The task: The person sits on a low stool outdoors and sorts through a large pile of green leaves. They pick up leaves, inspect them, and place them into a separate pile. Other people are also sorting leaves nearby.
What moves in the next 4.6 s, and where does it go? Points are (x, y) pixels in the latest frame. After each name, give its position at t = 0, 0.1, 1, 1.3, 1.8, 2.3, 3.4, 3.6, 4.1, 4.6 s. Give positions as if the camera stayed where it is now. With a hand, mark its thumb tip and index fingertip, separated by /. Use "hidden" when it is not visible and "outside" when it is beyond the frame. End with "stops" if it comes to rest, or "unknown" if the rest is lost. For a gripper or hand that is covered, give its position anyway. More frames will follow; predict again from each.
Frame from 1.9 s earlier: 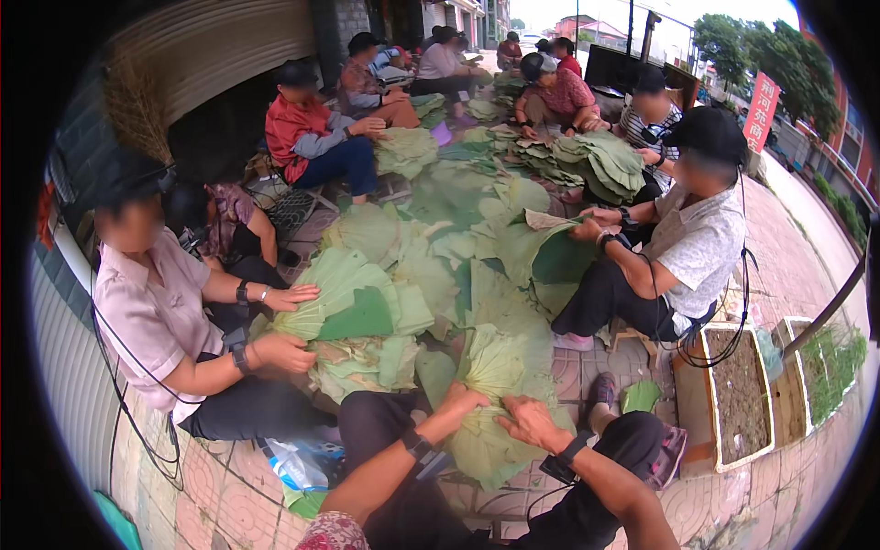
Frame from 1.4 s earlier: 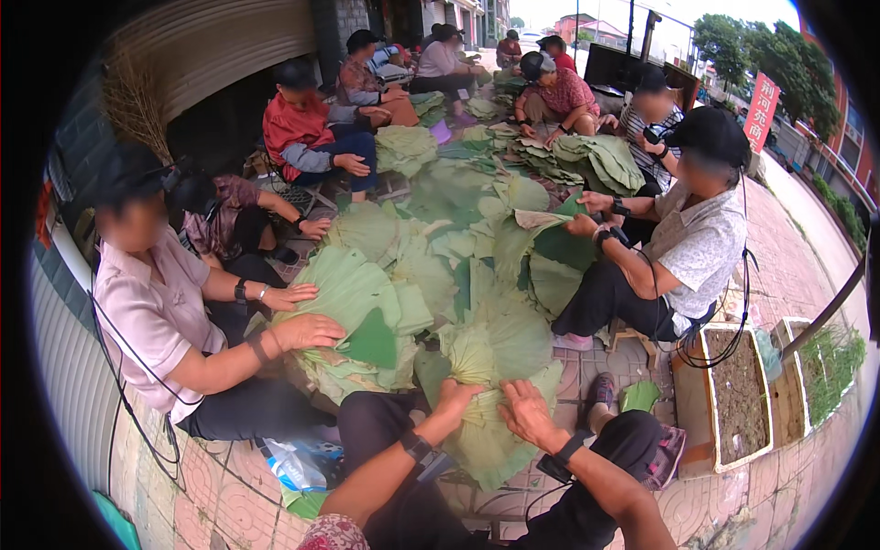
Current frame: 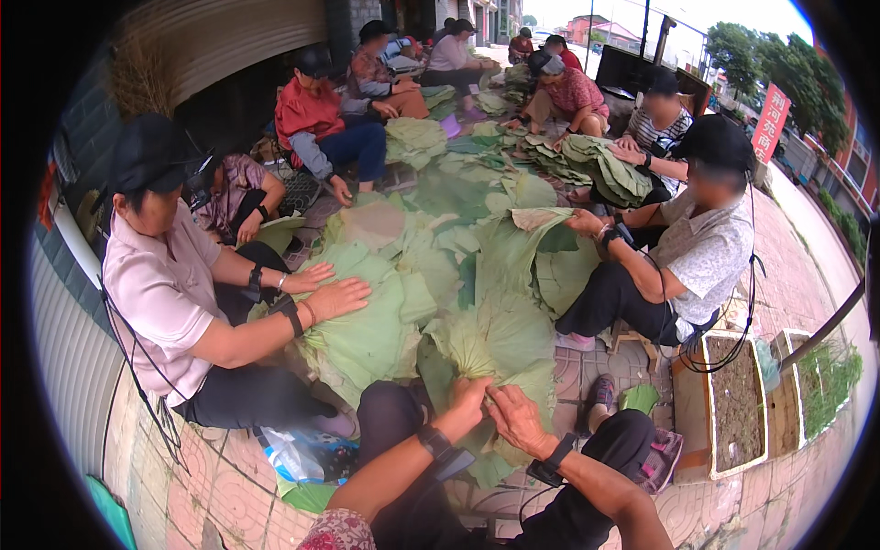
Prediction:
bunch of green lotus leaves: (481, 368) (483, 369) (459, 358) (457, 359) (467, 377) (470, 372) (504, 367) (495, 394) (500, 382) (500, 397)
left hand: (492, 378)/(483, 376) (494, 376)/(485, 376) (437, 371)/(433, 350) (436, 384)/(430, 359) (443, 392)/(438, 374) (444, 387)/(438, 368) (465, 374)/(462, 367) (476, 368)/(477, 364) (492, 380)/(494, 378) (489, 388)/(486, 383)
right hand: (492, 409)/(489, 390) (491, 409)/(490, 391) (541, 407)/(545, 401) (523, 439)/(528, 431) (496, 410)/(502, 397) (505, 438)/(512, 436) (550, 369)/(548, 369) (511, 432)/(507, 435) (489, 386)/(500, 370) (506, 373)/(509, 367)

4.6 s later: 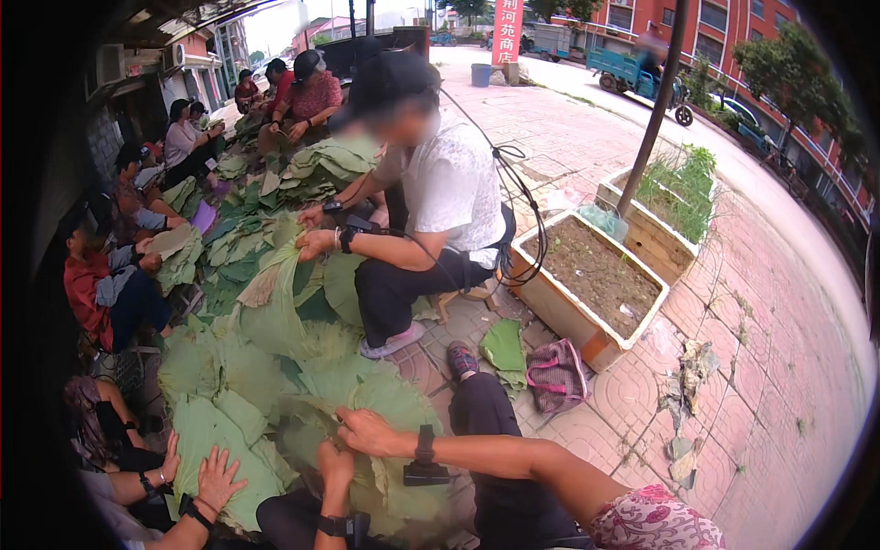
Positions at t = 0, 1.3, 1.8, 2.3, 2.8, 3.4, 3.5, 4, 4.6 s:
bunch of green lotus leaves: (360, 447) (342, 449) (335, 448) (335, 450) (335, 450) (327, 444) (326, 446) (332, 452) (333, 440)
left hand: (347, 445)/(343, 442) (338, 437)/(333, 434) (327, 434)/(325, 435) (332, 433)/(330, 439) (331, 435)/(332, 440) (327, 428)/(320, 430) (325, 429)/(318, 431) (331, 441)/(323, 444) (331, 434)/(324, 431)
right hand: (340, 429)/(342, 419) (348, 437)/(352, 431) (338, 443)/(341, 436) (338, 443)/(342, 439) (341, 450)/(338, 436) (333, 447)/(327, 435) (333, 440)/(326, 433) (327, 432)/(324, 433) (342, 422)/(344, 408)

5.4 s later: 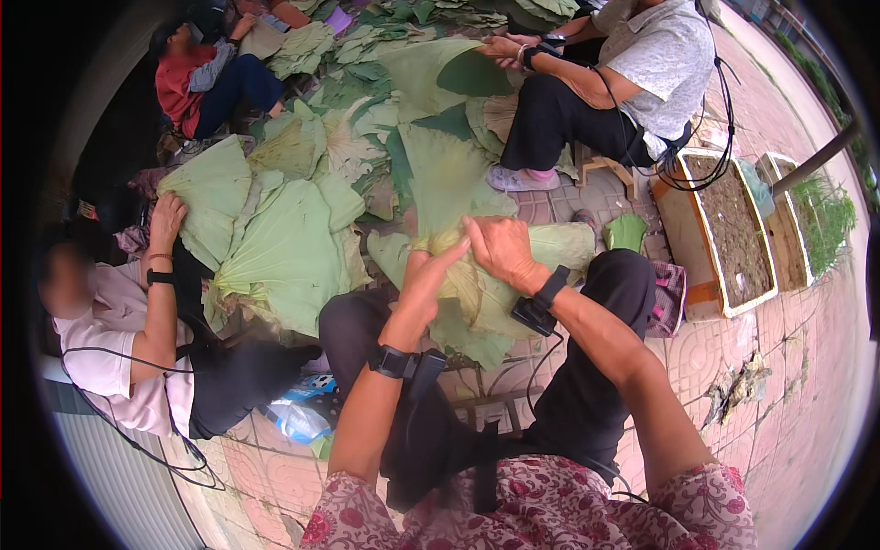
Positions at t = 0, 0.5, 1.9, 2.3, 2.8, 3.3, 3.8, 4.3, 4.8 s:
bunch of green lotus leaves: (465, 275) (444, 276) hidden hidden (459, 281) (399, 273) (506, 396) (474, 361) (473, 361)
left hand: (466, 244)/(462, 233) (449, 255)/(444, 249) (472, 315)/(468, 305) (458, 320)/(460, 307) (436, 309)/(425, 303) (414, 298)/(390, 317) (503, 380)/(506, 375) (516, 398)/(525, 391) (528, 394)/(530, 392)
right hand: (466, 221)/(476, 238) (449, 238)/(458, 251) (491, 181)/(496, 165) (473, 201)/(469, 174) (508, 239)/(507, 240) (515, 238)/(523, 237) (484, 280)/(484, 275) (450, 272)/(444, 258) (466, 277)/(454, 261)

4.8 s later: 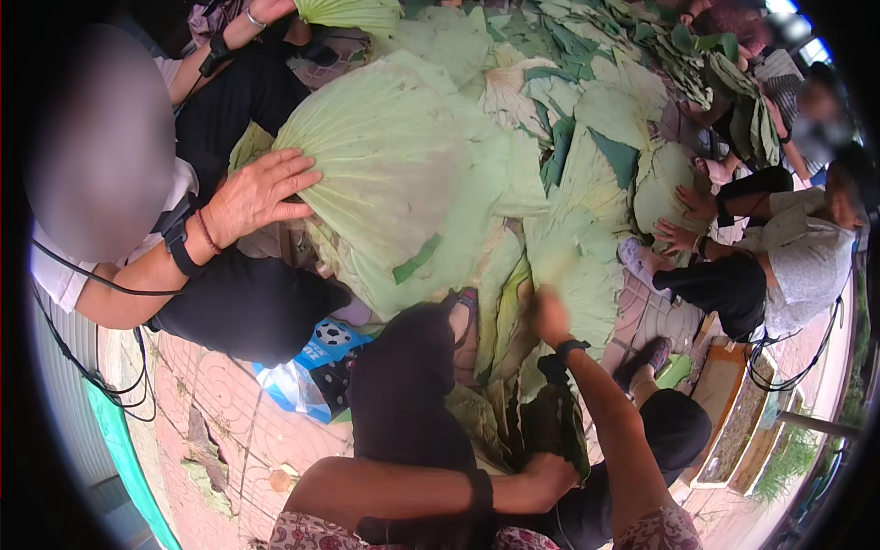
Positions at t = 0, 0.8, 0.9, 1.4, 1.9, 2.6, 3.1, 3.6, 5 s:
bunch of green lotus leaves: (523, 426) (558, 382) (556, 380) (589, 344) (566, 336) (563, 333) (566, 329) (565, 334) (579, 351)
large green lotus leaf: (539, 305) (595, 289) (596, 289) (673, 315) (599, 360) hidden hidden hidden hidden
left hand: (556, 490)/(557, 489) (551, 374)/(531, 355) (549, 372)/(530, 352) (598, 320)/(586, 305) (596, 320)/(580, 311) (602, 310)/(577, 305) (592, 306)/(582, 300) (586, 311)/(578, 308) (619, 313)/(587, 323)
right hand: (542, 316)/(543, 293) (643, 306)/(642, 298) (651, 306)/(650, 298) (706, 323)/(704, 318) (627, 339)/(630, 325) (625, 326)/(622, 318) (625, 322)/(619, 317) (611, 337)/(608, 324) (623, 349)/(630, 333)

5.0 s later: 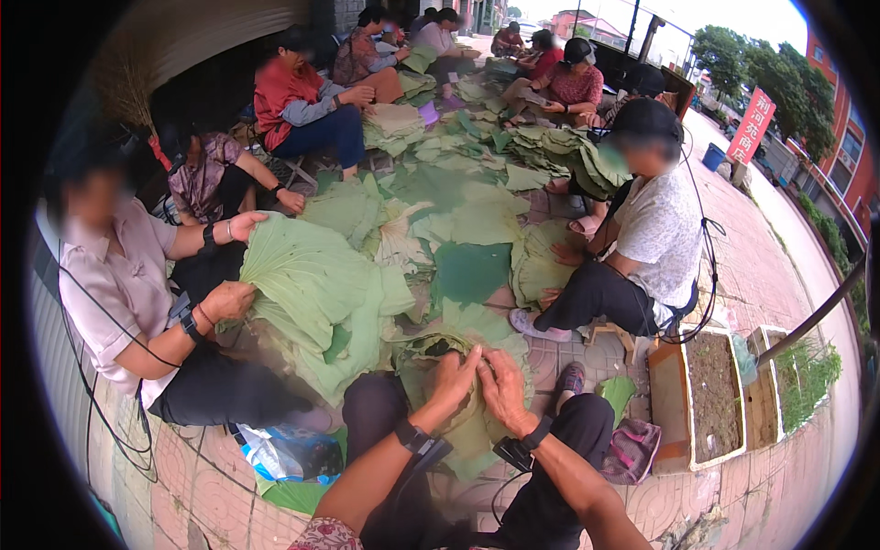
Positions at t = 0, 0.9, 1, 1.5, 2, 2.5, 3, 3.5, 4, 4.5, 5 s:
bunch of green lotus leaves: (457, 382) (451, 371) (454, 371) (455, 366) (450, 379) (448, 383) (448, 382) (449, 379) (440, 373) (449, 367) (464, 373)
left hand: (476, 348)/(467, 368) (465, 353)/(457, 360) (466, 354)/(455, 362) (468, 355)/(463, 355) (479, 372)/(464, 369) (479, 379)/(465, 373) (466, 360)/(457, 366) (464, 355)/(452, 365) (467, 360)/(445, 363) (450, 358)/(439, 353) (456, 353)/(444, 345)
right hand: (479, 365)/(481, 353) (460, 382)/(463, 364) (463, 381)/(465, 365) (467, 383)/(479, 354) (460, 404)/(474, 372) (483, 400)/(475, 376) (492, 392)/(480, 370) (480, 392)/(472, 368) (462, 396)/(463, 367) (450, 397)/(456, 362) (454, 395)/(461, 367)

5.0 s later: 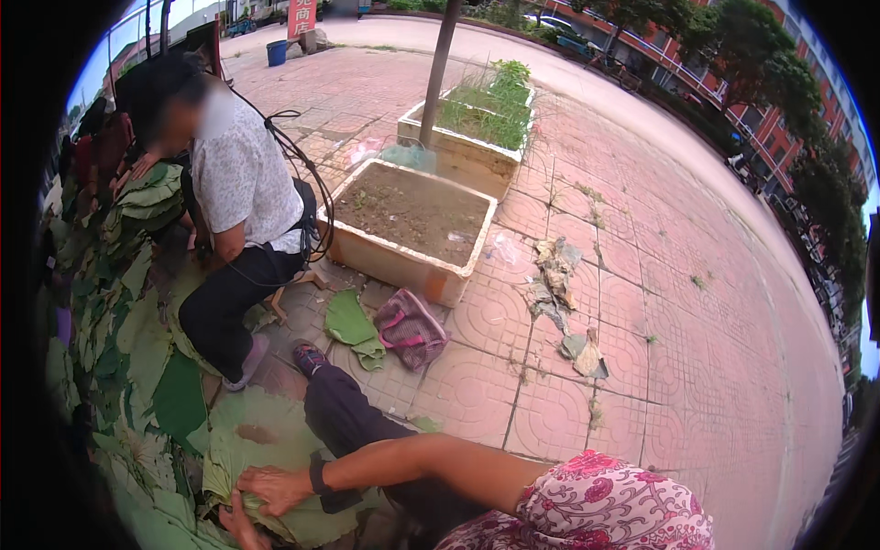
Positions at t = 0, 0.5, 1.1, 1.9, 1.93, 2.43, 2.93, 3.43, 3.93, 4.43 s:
bunch of green lotus leaves: (254, 481) (261, 457) (255, 478) (260, 498) (260, 496) (253, 498) (228, 498) (235, 499) (236, 493) (243, 493)
left hand: (233, 482)/(228, 482) (239, 477)/(237, 476) (250, 471)/(241, 466) (243, 480)/(238, 486) (243, 480)/(238, 487) (224, 484)/(218, 485) (215, 471)/(216, 474) (206, 474)/(220, 479) (230, 468)/(232, 464) (230, 467)/(234, 470)
right hand: (270, 505)/(246, 485) (265, 495)/(254, 480) (264, 477)/(257, 468) unknown

